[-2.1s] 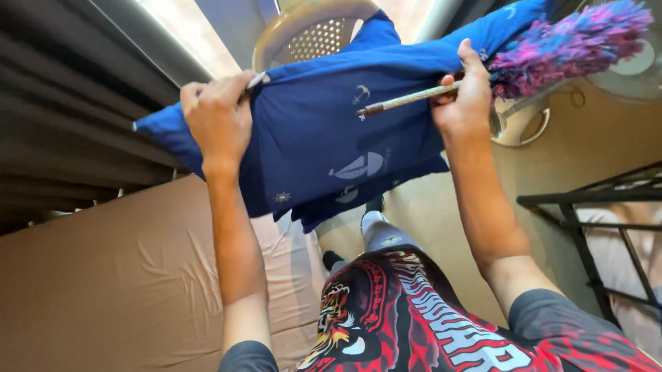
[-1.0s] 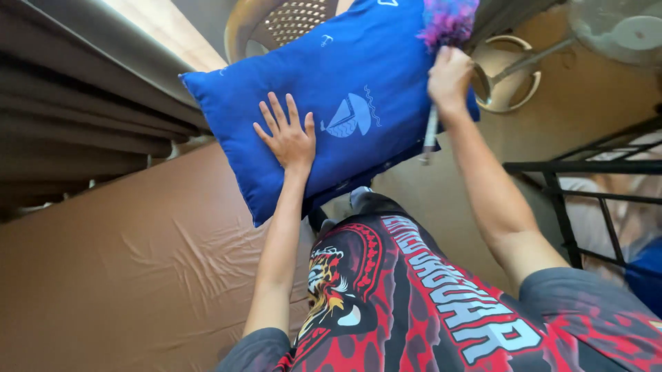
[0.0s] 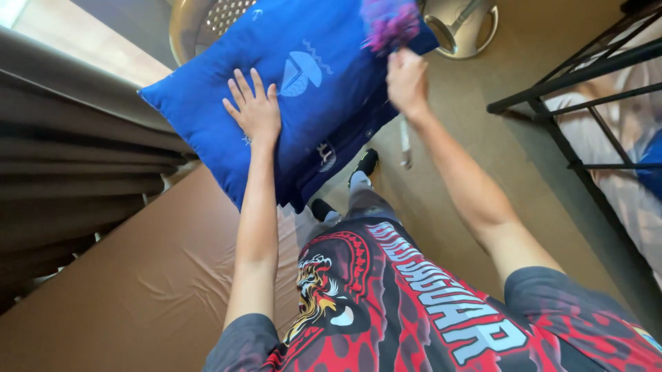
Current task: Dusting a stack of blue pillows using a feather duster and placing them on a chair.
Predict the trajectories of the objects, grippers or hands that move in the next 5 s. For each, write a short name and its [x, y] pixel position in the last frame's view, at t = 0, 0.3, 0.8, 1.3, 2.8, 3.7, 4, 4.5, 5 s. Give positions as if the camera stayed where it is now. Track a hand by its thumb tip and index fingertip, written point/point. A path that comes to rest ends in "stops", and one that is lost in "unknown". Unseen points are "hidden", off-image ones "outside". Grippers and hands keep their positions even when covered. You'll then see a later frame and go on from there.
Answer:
purple and pink feather duster: [391, 31] [327, 80] [321, 94] [306, 108] [389, 60] [270, 71] [256, 69] [278, 120] [269, 117]
left hand: [276, 89]/[256, 73] [272, 99]/[254, 86] [275, 101]/[252, 88] [299, 97]/[280, 81] [293, 122]/[267, 106] [249, 155]/[252, 151] [254, 153]/[259, 154] [246, 160]/[227, 154] [254, 145]/[240, 152]
right hand: [392, 63]/[387, 75] [371, 119]/[366, 118] [369, 129]/[364, 126] [358, 143]/[354, 139] [398, 88]/[396, 86] [300, 114]/[299, 105] [292, 113]/[282, 104] [319, 152]/[314, 142] [313, 148]/[310, 150]

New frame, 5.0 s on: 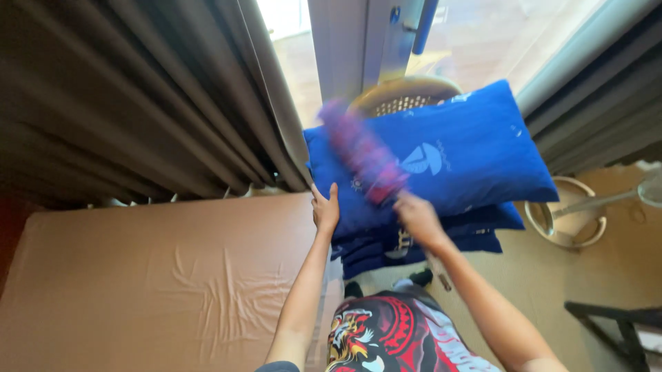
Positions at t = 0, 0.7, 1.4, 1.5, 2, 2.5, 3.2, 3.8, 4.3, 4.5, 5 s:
purple and pink feather duster: [372, 167] [349, 118] [309, 216] [318, 181] [382, 137] [442, 132] outside outside outside outside outside
blue pillow with sailboat print: [426, 160] [426, 160] [426, 160] [426, 160] [426, 160] [355, 151] outside outside outside outside outside
left hand: [334, 185]/[315, 186] [326, 188]/[311, 186] [301, 198]/[308, 196] [298, 197]/[305, 192] [354, 173]/[337, 157] [347, 199]/[336, 174] outside outside outside outside outside
right hand: [399, 206]/[395, 207] [366, 152]/[365, 144] [359, 227]/[344, 214] [373, 217]/[362, 204] [414, 184]/[417, 187] [414, 159]/[410, 173] [637, 327]/[619, 331] outside outside outside outside

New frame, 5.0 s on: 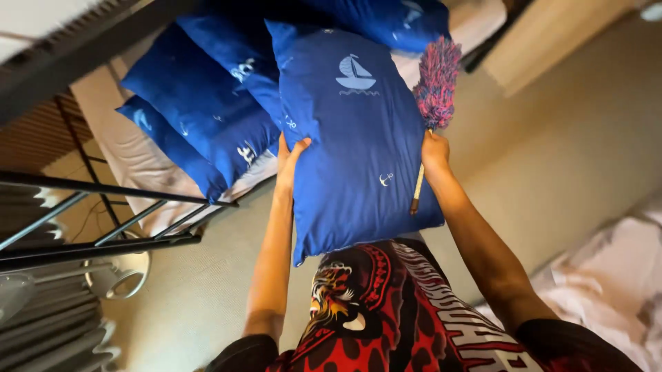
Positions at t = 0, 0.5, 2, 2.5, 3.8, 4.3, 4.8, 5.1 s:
purple and pink feather duster: [435, 101] [374, 15] outside outside outside outside outside outside
blue pillow with sailboat print: [357, 139] [328, 82] hidden hidden hidden hidden hidden hidden
left hand: [314, 133]/[293, 121] [251, 88]/[232, 94] outside outside outside outside outside outside
right hand: [427, 131]/[420, 139] [371, 31]/[379, 40] [305, 355]/[313, 346] outside outside outside outside outside

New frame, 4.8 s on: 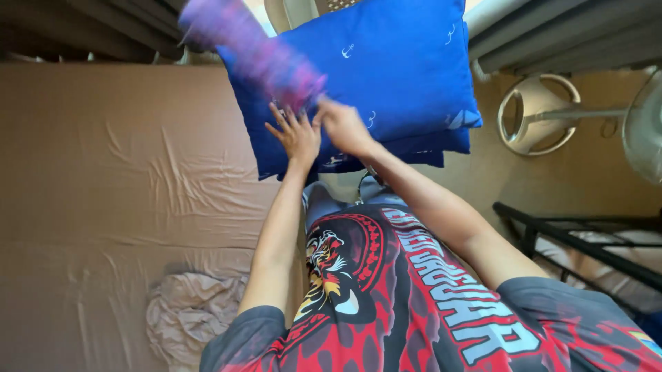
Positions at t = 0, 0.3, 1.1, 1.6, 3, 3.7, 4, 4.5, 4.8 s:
purple and pink feather duster: [277, 70] [253, 127] [435, 41] [453, 49] [270, 114] [338, 85] [457, 59] [489, 84] [389, 52]
left hand: [318, 124]/[305, 110] [332, 120]/[315, 96] [340, 115]/[326, 90] [335, 108]/[324, 84] [337, 115]/[326, 97] [349, 126]/[333, 94] [344, 132]/[335, 81] [349, 128]/[333, 79] [338, 122]/[328, 82]
right hand: [325, 116]/[318, 111] [313, 115]/[308, 91] [426, 75]/[425, 71] [441, 87]/[436, 82] [325, 132]/[313, 125] [384, 121]/[381, 108] [434, 90]/[433, 82] [462, 108]/[459, 105] [412, 105]/[411, 97]

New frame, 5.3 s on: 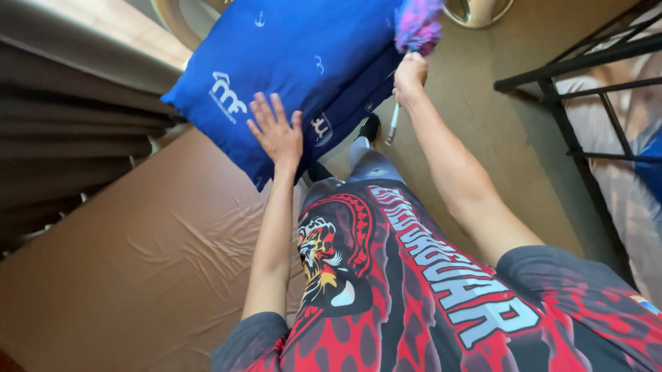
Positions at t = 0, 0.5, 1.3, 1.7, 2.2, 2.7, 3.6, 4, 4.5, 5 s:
purple and pink feather duster: [417, 31] [299, 56] [241, 117] [285, 77] [416, 48] [356, 63] [290, 16] outside outside [339, 10]
blue pillow with white mf logo: [290, 62] [290, 62] [290, 62] [290, 62] [290, 62] [279, 50] [262, 65] stops
left hand: [299, 117]/[271, 98] [260, 120]/[250, 122] [282, 148]/[275, 136] [273, 146]/[269, 138] [304, 130]/[278, 104] [292, 104]/[286, 79] [262, 83]/[239, 63] [268, 75]/[241, 56] [274, 82]/[250, 64] [272, 75]/[250, 59]
right hand: [410, 54]/[399, 63] [356, 91]/[350, 89] [293, 111]/[284, 103] [338, 114]/[329, 100] [403, 114]/[406, 101] [386, 122]/[385, 125] [312, 70]/[315, 75] [390, 37]/[389, 41] [356, 26]/[361, 35] [375, 47]/[382, 56]

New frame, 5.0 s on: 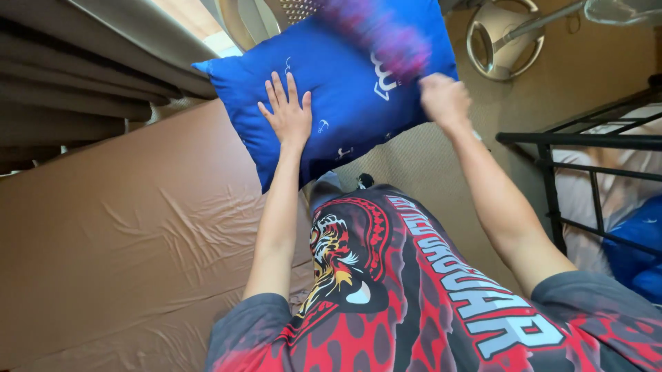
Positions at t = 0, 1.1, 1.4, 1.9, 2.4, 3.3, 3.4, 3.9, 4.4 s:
purple and pink feather duster: [391, 43] [435, 67] [355, 71] [352, 69] [382, 73] [363, 67] [309, 104] [263, 121] [279, 99]
blue pillow with white mf logo: [331, 88] [348, 54] [342, 50] [340, 55] [347, 66] [335, 77] stops
left hand: [310, 93]/[290, 75] [314, 81]/[328, 61] [308, 80]/[320, 62] [296, 61]/[300, 58] [292, 63]/[298, 63] [328, 132]/[325, 108] [319, 141]/[300, 121] [240, 137]/[241, 139] [233, 164]/[234, 160]
right hand: [422, 83]/[424, 91] [442, 113]/[436, 115] [407, 119]/[404, 122] [396, 123]/[396, 122] [407, 127]/[408, 121] [387, 105]/[384, 111] [354, 139]/[355, 145] [319, 163]/[317, 165] [316, 160]/[317, 161]

